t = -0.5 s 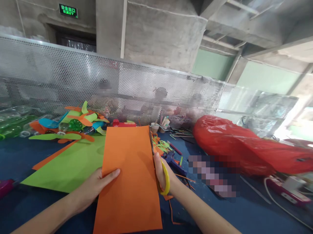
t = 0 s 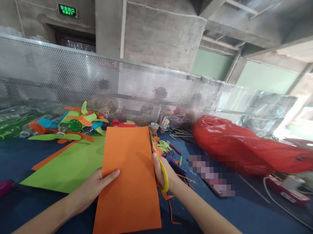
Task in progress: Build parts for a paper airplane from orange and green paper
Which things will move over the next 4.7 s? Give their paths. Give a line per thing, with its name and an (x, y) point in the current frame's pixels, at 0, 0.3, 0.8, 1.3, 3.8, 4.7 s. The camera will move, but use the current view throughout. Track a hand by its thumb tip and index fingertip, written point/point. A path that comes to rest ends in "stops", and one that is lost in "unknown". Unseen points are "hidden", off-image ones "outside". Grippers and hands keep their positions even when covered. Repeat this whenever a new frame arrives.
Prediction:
large orange paper sheet: (129, 175) (129, 177) (129, 177) (129, 178) (119, 159) (111, 154)
yellow-handled scissors: (158, 164) (158, 162) (159, 162) (158, 161) hidden (145, 163)
orange paper strip: hidden hidden hidden hidden (179, 150) (182, 162)
left hand: (121, 168)/(126, 164) (121, 170)/(127, 167) (121, 169)/(127, 164) (121, 170)/(127, 165) (112, 157)/(115, 154) (107, 155)/(108, 148)

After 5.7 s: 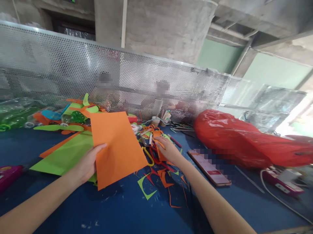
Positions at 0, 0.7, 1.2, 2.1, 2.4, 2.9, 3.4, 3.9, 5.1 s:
large orange paper sheet: (116, 146) (132, 148) (160, 130) (135, 156) (130, 173) (126, 170) (128, 171) (130, 164) (129, 153)
clear plastic bottle: (135, 129) (132, 128) (129, 128) (105, 145) (111, 144) (122, 146) (128, 152) (128, 157) (124, 156)
left hand: (108, 145)/(111, 141) (112, 143)/(117, 141) (129, 132)/(122, 118) (107, 139)/(110, 136) (101, 132)/(109, 137) (111, 143)/(111, 135) (117, 148)/(117, 139) (120, 175)/(121, 146) (126, 170)/(126, 149)
right hand: (157, 141)/(153, 138) (146, 148)/(146, 146) (165, 136)/(161, 135) (146, 148)/(145, 142) (140, 152)/(138, 152) (138, 154)/(142, 159) (134, 162)/(132, 143) (142, 162)/(137, 143) (130, 170)/(132, 144)

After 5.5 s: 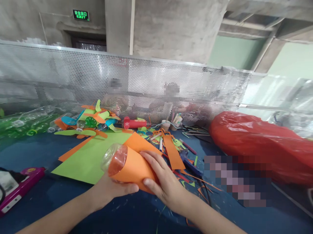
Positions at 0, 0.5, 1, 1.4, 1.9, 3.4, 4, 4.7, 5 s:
large orange paper sheet: (135, 166) (134, 170) (131, 168) (127, 167) (122, 158) (133, 163) (136, 167) (134, 168) (132, 170)
clear plastic bottle: (133, 169) (133, 171) (131, 172) (128, 170) (122, 161) (136, 168) (136, 171) (134, 171) (133, 172)
left hand: (136, 184)/(138, 168) (137, 179)/(138, 166) (120, 154)/(125, 153) (119, 154)/(127, 151) (114, 150)/(117, 145) (123, 164)/(129, 142) (124, 159)/(120, 144) (122, 157)/(125, 154) (121, 158)/(123, 156)
right hand: (142, 181)/(141, 154) (144, 172)/(140, 158) (148, 159)/(144, 163) (147, 160)/(130, 182) (135, 200)/(133, 178) (146, 165)/(140, 156) (143, 179)/(148, 152) (144, 163)/(147, 159) (143, 166)/(146, 159)

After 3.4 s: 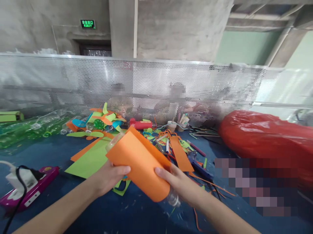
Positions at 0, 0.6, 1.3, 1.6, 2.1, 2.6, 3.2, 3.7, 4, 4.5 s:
large orange paper sheet: (140, 164) (143, 168) (141, 169) (139, 171) (139, 172) (138, 173) (137, 174) (136, 173) (136, 173) (137, 170)
clear plastic bottle: (143, 169) (144, 172) (141, 172) (141, 173) (140, 174) (139, 174) (138, 175) (137, 175) (137, 174) (137, 171)
left hand: (131, 165)/(136, 144) (131, 160)/(127, 146) (129, 158)/(131, 155) (128, 160)/(130, 157) (129, 160)/(130, 158) (128, 160)/(131, 158) (127, 161)/(130, 161) (125, 162)/(131, 160) (121, 172)/(129, 160) (126, 174)/(129, 157)
right hand: (153, 167)/(147, 158) (150, 181)/(154, 153) (151, 165)/(154, 161) (150, 168)/(153, 160) (149, 168)/(149, 162) (151, 165)/(147, 160) (153, 168)/(144, 165) (148, 178)/(142, 167) (149, 177)/(142, 166) (150, 170)/(143, 162)

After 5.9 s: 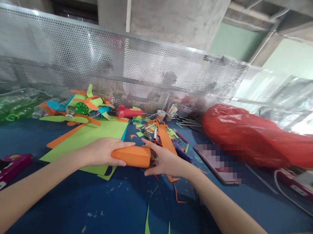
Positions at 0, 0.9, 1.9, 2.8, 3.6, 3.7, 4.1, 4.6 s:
large orange paper sheet: (131, 156) (129, 153) (130, 154) (124, 152) (123, 154) stops
clear plastic bottle: (134, 157) (133, 154) (133, 155) (125, 153) (124, 155) (124, 155) (125, 156) (127, 154)
left hand: (124, 163)/(133, 144) (124, 160)/(131, 141) (126, 161)/(133, 142) (106, 160)/(114, 141) (111, 158)/(118, 152) (112, 159)/(121, 145) (112, 166)/(123, 148) (112, 161)/(121, 146)
right hand: (146, 174)/(142, 138) (148, 170)/(147, 139) (138, 162)/(136, 143) (138, 156)/(134, 143) (138, 160)/(132, 150) (138, 161)/(132, 151) (140, 162)/(134, 147) (169, 153)/(164, 142)

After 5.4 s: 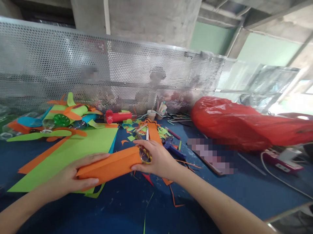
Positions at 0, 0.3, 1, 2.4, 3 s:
left hand: (99, 176)/(107, 155) (99, 176)/(107, 156) (102, 178)/(111, 156) (104, 175)/(112, 158) (104, 171)/(110, 156)
right hand: (132, 170)/(133, 143) (134, 163)/(136, 146) (134, 157)/(130, 147) (142, 149)/(136, 142) (172, 151)/(171, 149)

